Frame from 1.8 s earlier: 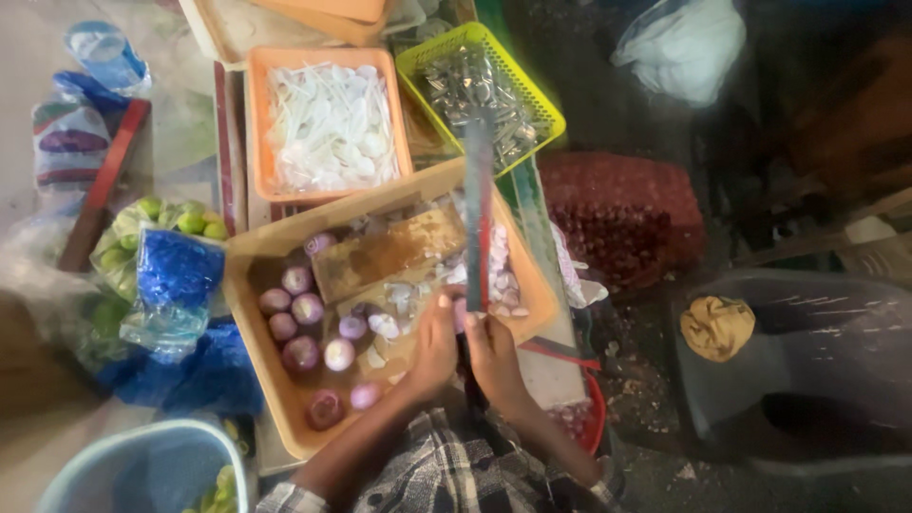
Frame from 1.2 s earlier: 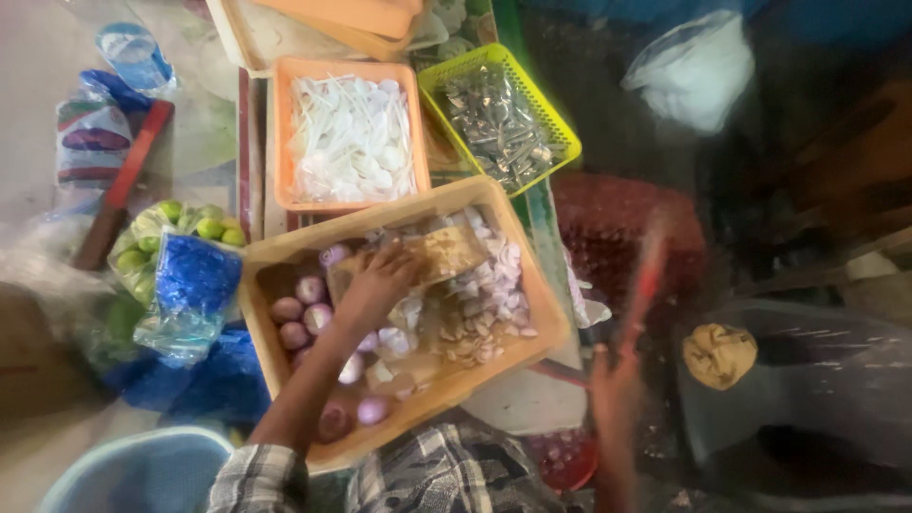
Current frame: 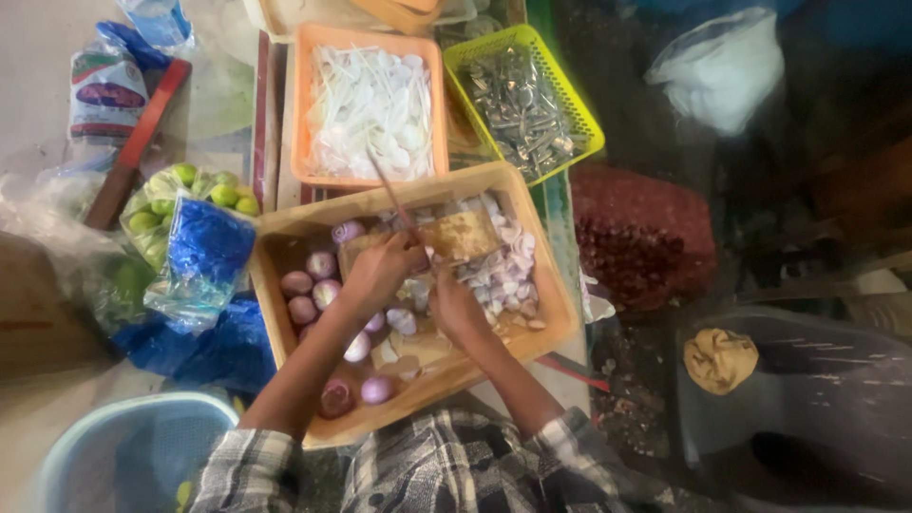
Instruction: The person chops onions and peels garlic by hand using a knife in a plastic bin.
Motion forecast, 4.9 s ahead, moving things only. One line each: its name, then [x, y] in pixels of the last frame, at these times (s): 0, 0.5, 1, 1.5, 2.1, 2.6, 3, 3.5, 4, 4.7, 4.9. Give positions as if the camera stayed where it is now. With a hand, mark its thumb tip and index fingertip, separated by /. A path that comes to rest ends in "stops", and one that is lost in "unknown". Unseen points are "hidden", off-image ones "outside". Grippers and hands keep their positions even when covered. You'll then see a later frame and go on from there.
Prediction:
long red-bladed knife: [405, 218] [398, 220] [398, 224] [399, 221] [398, 233] [397, 228] [396, 238] [394, 241] [393, 236] [389, 232] [398, 239]
left hand: [412, 275]/[422, 260] [408, 264]/[414, 257] [415, 270]/[423, 256] [409, 266]/[416, 251] [404, 275]/[413, 261] [409, 273]/[414, 266] [403, 272]/[405, 267] [406, 276]/[407, 272] [401, 278]/[402, 273] [393, 277]/[400, 269] [394, 275]/[398, 269]
right hand: [435, 292]/[443, 254] [433, 294]/[437, 272] [436, 299]/[440, 269] [433, 292]/[441, 278] [433, 303]/[440, 287] [436, 301]/[442, 284] [432, 305]/[438, 282] [435, 308]/[439, 285] [433, 309]/[439, 291] [425, 307]/[432, 288] [431, 317]/[434, 295]

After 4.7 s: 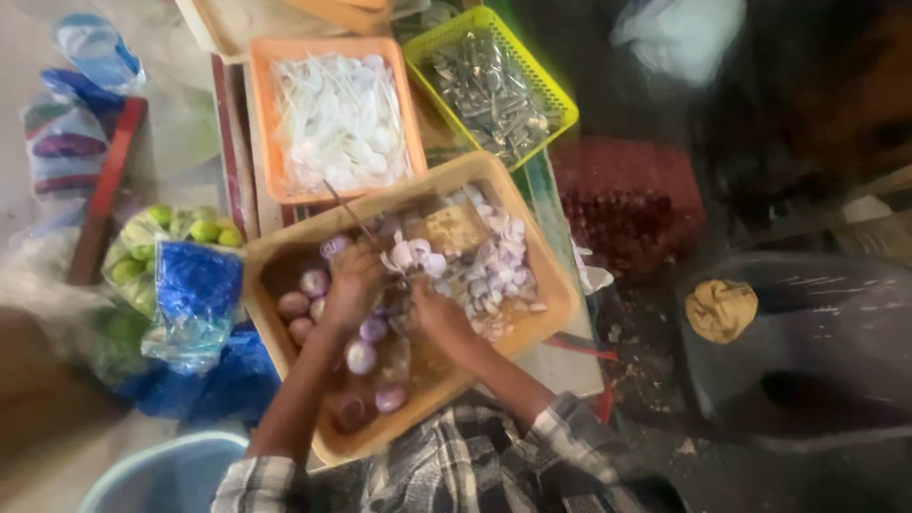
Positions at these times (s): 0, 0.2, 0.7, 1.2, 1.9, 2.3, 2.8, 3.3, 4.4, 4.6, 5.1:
long red-bladed knife: [370, 237] [380, 243] [379, 249] [463, 253] [458, 247] [393, 238] [390, 230] [386, 243] [385, 239] [383, 238] [375, 235]
peeled red onion half: [390, 259] [393, 257] [409, 258] hidden hidden hidden hidden hidden hidden hidden hidden
peeled red onion half: [403, 325] [403, 325] [403, 325] [394, 321] [387, 259] [389, 256] stops
left hand: [379, 282]/[384, 273] [379, 281]/[382, 274] [388, 292]/[389, 284] [406, 338]/[405, 330] [392, 279]/[397, 262] [387, 256]/[393, 247] [384, 263]/[398, 248] [386, 270]/[395, 258] stops
right hand: [417, 307]/[421, 287] [423, 316]/[424, 294] [417, 313]/[422, 299] [472, 313]/[478, 303] [468, 314]/[472, 314] [433, 308]/[441, 296] [426, 305]/[432, 294] [426, 308]/[431, 288] [418, 302]/[428, 291] [419, 304]/[428, 291] [415, 297]/[422, 278]

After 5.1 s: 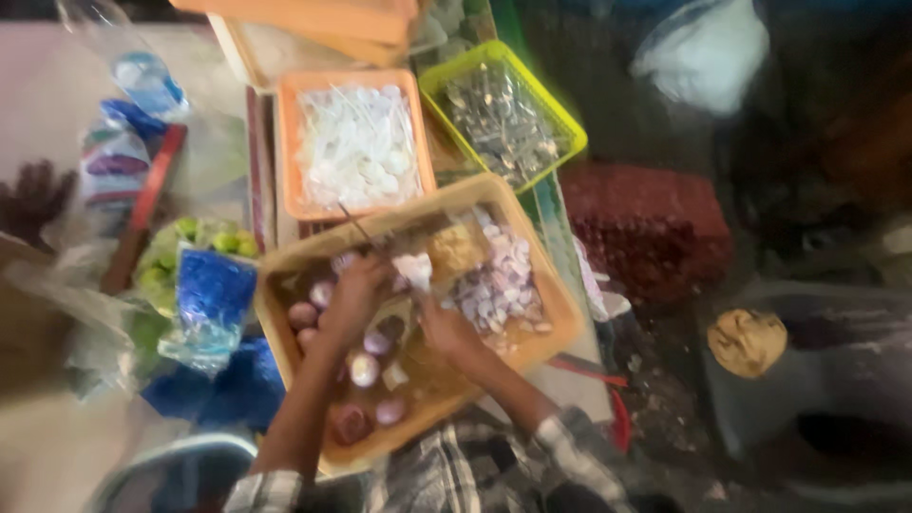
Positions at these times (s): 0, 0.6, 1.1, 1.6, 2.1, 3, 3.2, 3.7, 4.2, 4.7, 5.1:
long red-bladed knife: [383, 255] [379, 251] [380, 257] [376, 258] [378, 261] [375, 260] [379, 263] [370, 255] [367, 251] [372, 264] [424, 260]
peeled red onion half: [399, 274] [399, 274] [399, 275] [397, 278] [399, 278] [398, 275] [401, 278] [397, 272] [397, 269] [404, 275] [449, 264]
left hand: [390, 292]/[394, 281] [385, 285]/[389, 280] [383, 289]/[387, 281] [383, 289]/[388, 280] [382, 293]/[390, 278] [380, 292]/[384, 284] [381, 295]/[387, 284] [380, 296]/[384, 280] [380, 298]/[385, 285] [374, 296]/[383, 285] [376, 306]/[385, 292]
right hand: [420, 317]/[428, 298] [429, 324]/[429, 301] [420, 322]/[429, 308] [412, 322]/[423, 309] [413, 326]/[428, 307] [415, 322]/[425, 312] [415, 323]/[425, 316] [414, 298]/[416, 323] [406, 314]/[414, 300] [405, 332]/[421, 300] [451, 324]/[464, 303]

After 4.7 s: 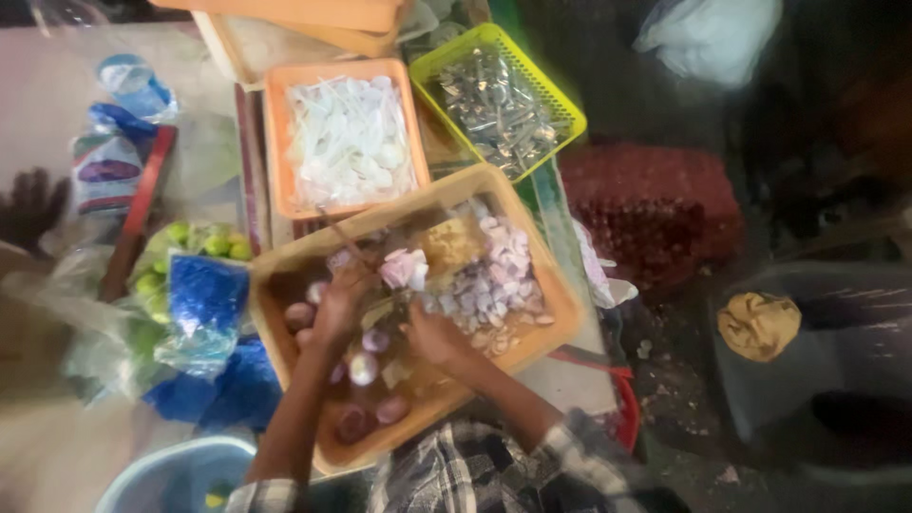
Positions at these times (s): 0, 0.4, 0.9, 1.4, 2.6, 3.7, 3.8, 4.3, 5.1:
long red-bladed knife: [365, 258] [419, 252] [456, 266] [499, 246] [439, 273] [448, 251] [444, 258] [458, 257] [508, 310]
peeled red onion half: [398, 269] [443, 255] [466, 247] hidden hidden hidden hidden hidden hidden
peeled red onion: hidden [323, 324] [323, 324] [336, 361] [401, 278] [409, 296] [430, 309] [462, 325] [491, 338]
left hand: [368, 291]/[376, 280] [370, 301]/[378, 287] [406, 349]/[398, 335] [373, 372]/[357, 360] [406, 299]/[396, 258] [410, 299]/[406, 279] [410, 305]/[431, 295] [438, 324]/[471, 322] [488, 317]/[505, 328]
right hand: [401, 325]/[416, 293] [448, 315]/[461, 294] [480, 325]/[487, 316] [522, 319]/[522, 311] [468, 342]/[475, 332] [471, 329]/[476, 320] [475, 331]/[479, 331] [480, 340]/[479, 338] [530, 369]/[524, 376]

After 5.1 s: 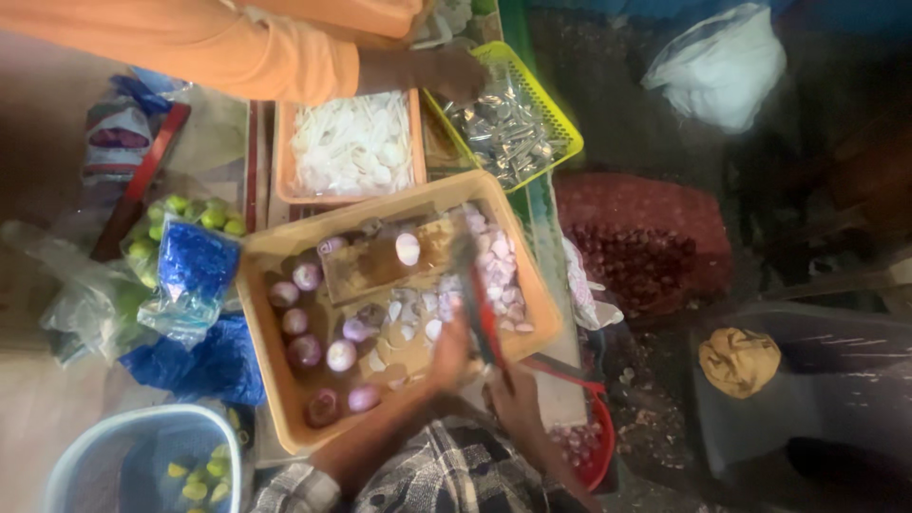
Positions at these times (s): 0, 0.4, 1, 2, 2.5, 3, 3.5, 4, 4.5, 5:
long red-bladed knife: [479, 306] [660, 298] [538, 286] [606, 237] [460, 272] [384, 249] [380, 247] [377, 234] stops
peeled red onion: [465, 339] [415, 321] hidden [367, 340] stops
peeled red onion half: [408, 249] [408, 249] [422, 277] [401, 261] [389, 262] [388, 270] [387, 271] [391, 261] stops
left hand: [462, 314]/[478, 328] [444, 340]/[433, 326] [412, 265]/[428, 266] [413, 261]/[406, 257] [389, 268]/[390, 265] [376, 276]/[388, 267] [371, 280]/[388, 266] [374, 275]/[388, 271] [365, 294]/[385, 268] [368, 279]/[383, 265]
right hand: [492, 366]/[486, 373] [621, 359]/[628, 373] [522, 354]/[529, 341] [566, 309]/[581, 301] [458, 337]/[467, 329] [416, 311]/[422, 303] [410, 307]/[418, 300] [414, 307]/[420, 275] [407, 308]/[415, 292] [412, 306]/[419, 279]

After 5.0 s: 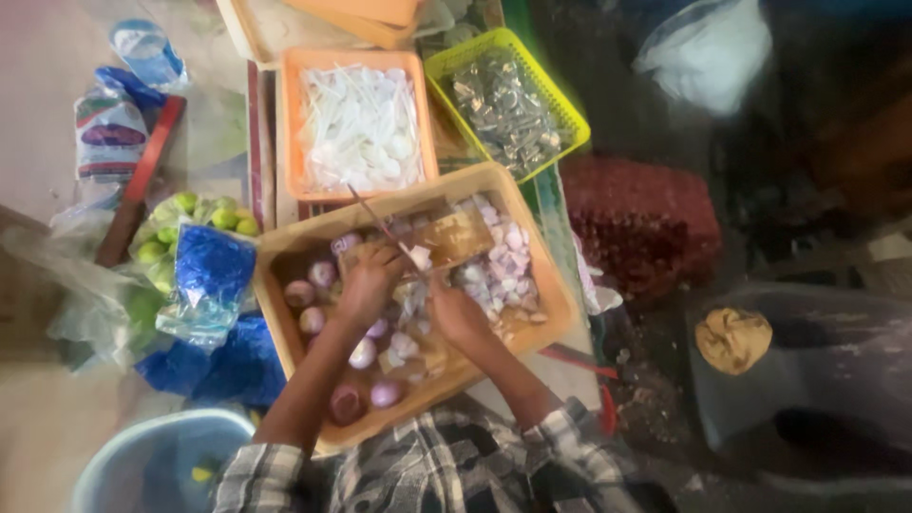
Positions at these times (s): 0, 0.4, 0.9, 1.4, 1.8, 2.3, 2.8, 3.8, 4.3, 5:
long red-bladed knife: [392, 237] [391, 237] [393, 236] [394, 230] [393, 236] [398, 231] [405, 235] [500, 265] [435, 251] [399, 237]
peeled red onion: [403, 345] [403, 345] [403, 345] [403, 345] [403, 345] [403, 345] [403, 345] [418, 337] [440, 266] [439, 264]
left hand: [391, 280]/[406, 264] [395, 276]/[408, 258] [397, 276]/[406, 263] [397, 277]/[407, 266] [402, 276]/[410, 269] [402, 276]/[417, 263] [409, 277]/[418, 269] [417, 347]/[420, 326] [425, 278]/[430, 259] [414, 273]/[426, 263]
right hand: [433, 302]/[438, 274] [427, 302]/[434, 273] [431, 298]/[434, 275] [432, 295]/[440, 277] [434, 296]/[438, 283] [433, 291]/[438, 283] [431, 302]/[438, 289] [504, 320]/[514, 318] [465, 308]/[474, 295] [439, 298]/[443, 281]

